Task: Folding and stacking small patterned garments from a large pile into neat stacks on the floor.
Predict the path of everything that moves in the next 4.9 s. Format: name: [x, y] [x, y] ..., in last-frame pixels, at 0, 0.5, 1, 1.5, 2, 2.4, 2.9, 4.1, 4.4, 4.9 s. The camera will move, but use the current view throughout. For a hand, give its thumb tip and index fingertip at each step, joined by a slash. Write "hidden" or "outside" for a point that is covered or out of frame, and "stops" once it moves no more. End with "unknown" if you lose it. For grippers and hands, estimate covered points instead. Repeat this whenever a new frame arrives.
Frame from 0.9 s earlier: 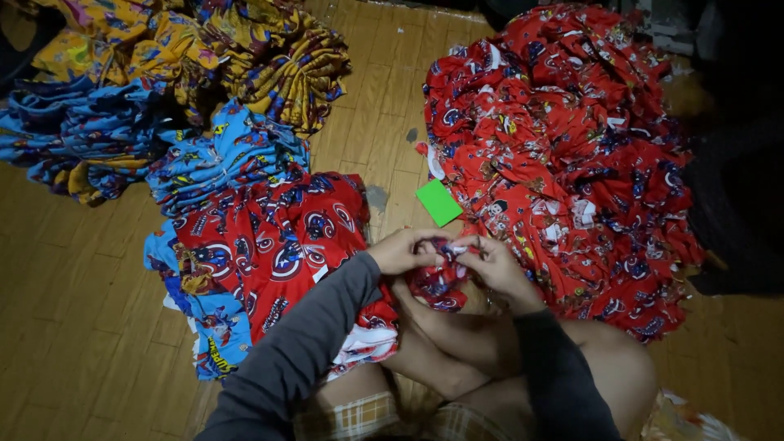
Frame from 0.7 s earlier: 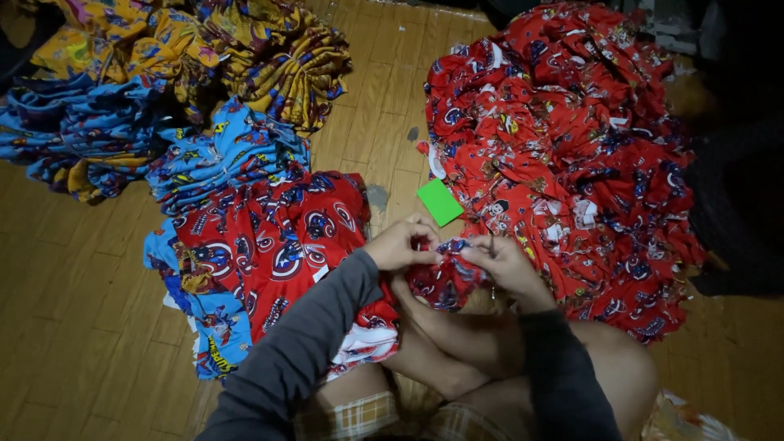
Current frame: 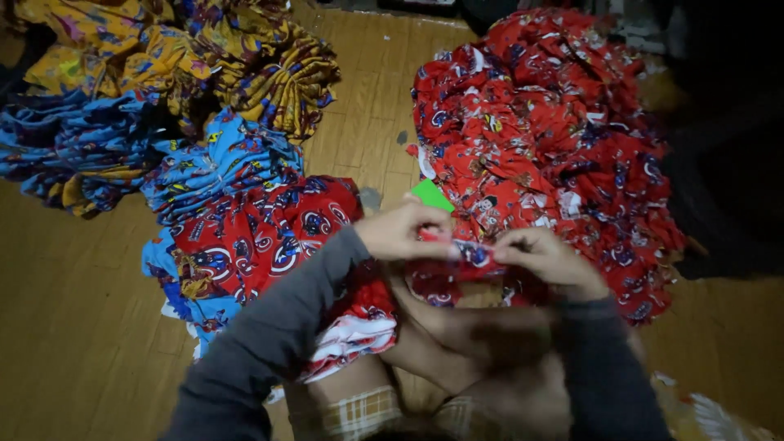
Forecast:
red Captain America print shorts: [466, 267] [478, 234] [516, 187] [519, 197] [368, 70] [302, 266] [276, 251] stops
red Captain America print shorts: hidden hidden hidden hidden hidden hidden hidden [585, 209] [557, 248] [422, 229]
metal scissors: [582, 241] [688, 216] outside hidden hidden hidden hidden [696, 206] [711, 199] hidden
left hand: [450, 258]/[440, 249] [397, 239]/[426, 211] [401, 184]/[393, 162] [432, 155]/[421, 152] unknown
right hand: [497, 258]/[493, 259] [567, 252]/[579, 249] [626, 209]/[652, 196] [625, 166]/[628, 165] [487, 66]/[494, 75] [390, 327]/[384, 325] [437, 301]/[434, 288] [663, 187]/[641, 182] [608, 211]/[610, 195] [446, 248]/[450, 234]

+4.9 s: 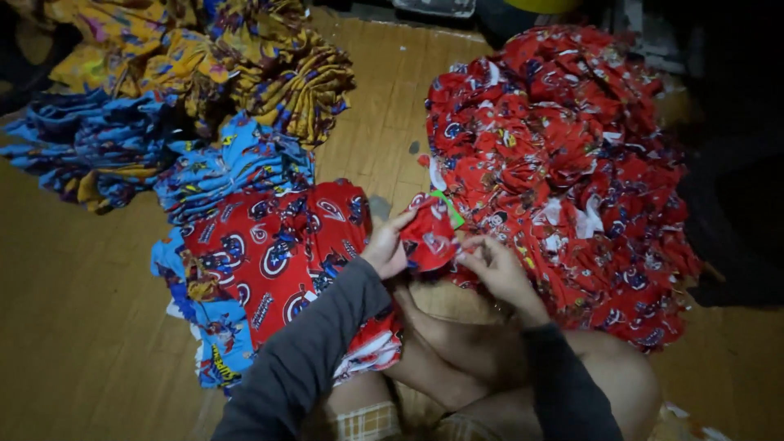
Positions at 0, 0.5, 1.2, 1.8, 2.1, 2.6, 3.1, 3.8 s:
red Captain America print shorts: [435, 239] [427, 245] [423, 242] [423, 245] [422, 246] [422, 242] [443, 247] [449, 250]
metal scissors: hidden hidden [450, 257] [448, 256] [456, 258] [469, 261] [482, 263] [478, 275]
left hand: [416, 206]/[430, 205] [422, 216]/[419, 208] [435, 230]/[427, 224] [435, 233]/[426, 225] [394, 194]/[387, 197] [420, 218]/[404, 206] [444, 273]/[456, 231] [433, 226]/[435, 215]
right hand: [458, 260]/[463, 245] [457, 252]/[455, 253] [443, 260]/[444, 251] [444, 260]/[444, 257] [484, 227]/[487, 228] [455, 265]/[459, 264] [483, 226]/[483, 239] [497, 219]/[496, 234]

